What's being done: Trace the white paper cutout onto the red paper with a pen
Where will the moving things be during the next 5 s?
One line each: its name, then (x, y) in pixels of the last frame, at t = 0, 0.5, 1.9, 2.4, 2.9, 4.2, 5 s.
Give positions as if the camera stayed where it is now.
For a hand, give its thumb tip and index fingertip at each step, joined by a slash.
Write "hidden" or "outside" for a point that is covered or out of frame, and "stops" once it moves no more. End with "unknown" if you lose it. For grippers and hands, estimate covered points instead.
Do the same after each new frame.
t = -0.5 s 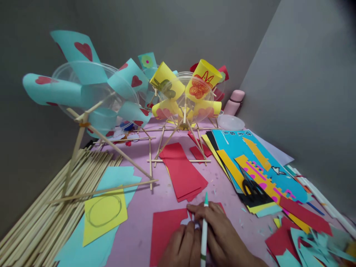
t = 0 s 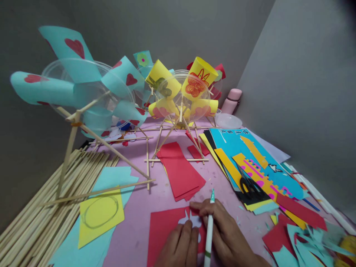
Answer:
white marker pen with green tip: (210, 231) (208, 232) (210, 238) (212, 240) (209, 233) (208, 232) (212, 235)
white butterfly paper cutout: (191, 223) (190, 224) (193, 228) (192, 231) (191, 224) (190, 223) (194, 224)
right hand: (207, 222)/(196, 219) (207, 221)/(197, 220) (204, 233)/(198, 225) (203, 233)/(198, 228) (202, 232)/(197, 224) (201, 231)/(197, 224) (209, 221)/(197, 218)

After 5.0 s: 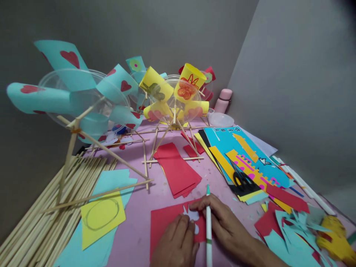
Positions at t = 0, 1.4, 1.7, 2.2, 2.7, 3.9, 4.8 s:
white marker pen with green tip: (209, 226) (222, 204) (220, 205) (223, 204) (224, 203) (223, 206) (223, 199)
left hand: (194, 238)/(194, 226) (187, 231)/(191, 222) (187, 231)/(191, 225) (185, 232)/(190, 226) (187, 233)/(191, 225) (186, 235)/(192, 225) (187, 230)/(196, 219)
right hand: (206, 214)/(194, 212) (202, 192)/(205, 214) (200, 193)/(205, 214) (202, 190)/(205, 211) (202, 191)/(210, 212) (201, 195)/(210, 211) (201, 187)/(209, 206)

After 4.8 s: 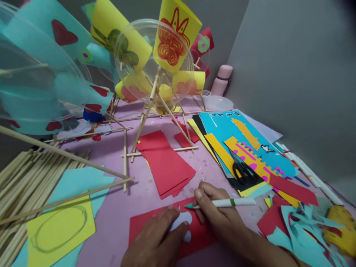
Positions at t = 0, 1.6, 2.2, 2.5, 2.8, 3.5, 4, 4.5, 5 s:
white marker pen with green tip: (221, 203) (216, 213) (218, 210) (217, 210) (216, 211) (217, 210) (218, 210) (220, 209) (222, 206)
left hand: (176, 241)/(187, 225) (184, 250)/(187, 232) (179, 246)/(187, 229) (180, 244)/(187, 226) (180, 245)/(187, 229) (177, 245)/(186, 225) (178, 244)/(187, 224) (177, 241)/(187, 224) (177, 241)/(187, 225)
right hand: (194, 188)/(204, 211) (188, 203)/(197, 222) (189, 200)/(203, 218) (188, 200)/(202, 218) (186, 201)/(199, 219) (190, 200)/(201, 218) (192, 200)/(204, 217) (194, 198)/(206, 215) (195, 195)/(208, 215)

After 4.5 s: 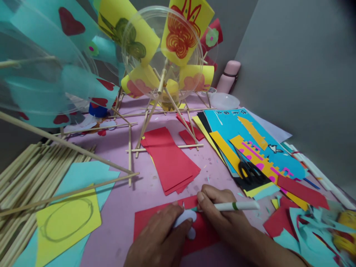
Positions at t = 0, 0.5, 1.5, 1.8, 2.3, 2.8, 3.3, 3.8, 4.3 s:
right hand: (198, 195)/(211, 213) (200, 192)/(213, 212) (200, 194)/(213, 211) (201, 194)/(215, 212) (202, 194)/(216, 213) (204, 196)/(218, 214) (204, 199)/(217, 217) stops

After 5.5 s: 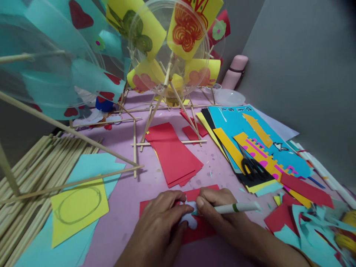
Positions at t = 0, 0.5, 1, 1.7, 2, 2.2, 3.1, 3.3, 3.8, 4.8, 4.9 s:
white marker pen with green tip: (227, 209) (227, 207) (228, 203) (230, 200) (234, 210) (231, 212) (227, 212) (227, 212) (227, 211) (233, 222) (230, 222)
right hand: (196, 201)/(211, 220) (200, 198)/(212, 217) (204, 192)/(217, 210) (206, 189)/(220, 208) (202, 198)/(214, 218) (199, 201)/(213, 221) (197, 203)/(212, 221) (197, 205)/(212, 221) (197, 203)/(213, 222) (203, 207)/(212, 228) (201, 207)/(212, 227)

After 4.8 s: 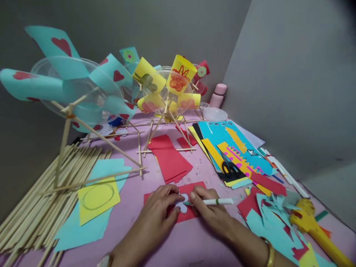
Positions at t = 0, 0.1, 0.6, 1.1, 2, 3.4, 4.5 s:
white marker pen with green tip: (210, 202) (209, 202) (210, 202) (212, 202) (213, 205) (211, 211) (215, 206)
right hand: (190, 193)/(197, 208) (189, 193)/(197, 208) (191, 194)/(201, 208) (192, 194)/(203, 208) (192, 198)/(203, 213) (189, 204)/(198, 219) (193, 199)/(202, 215)

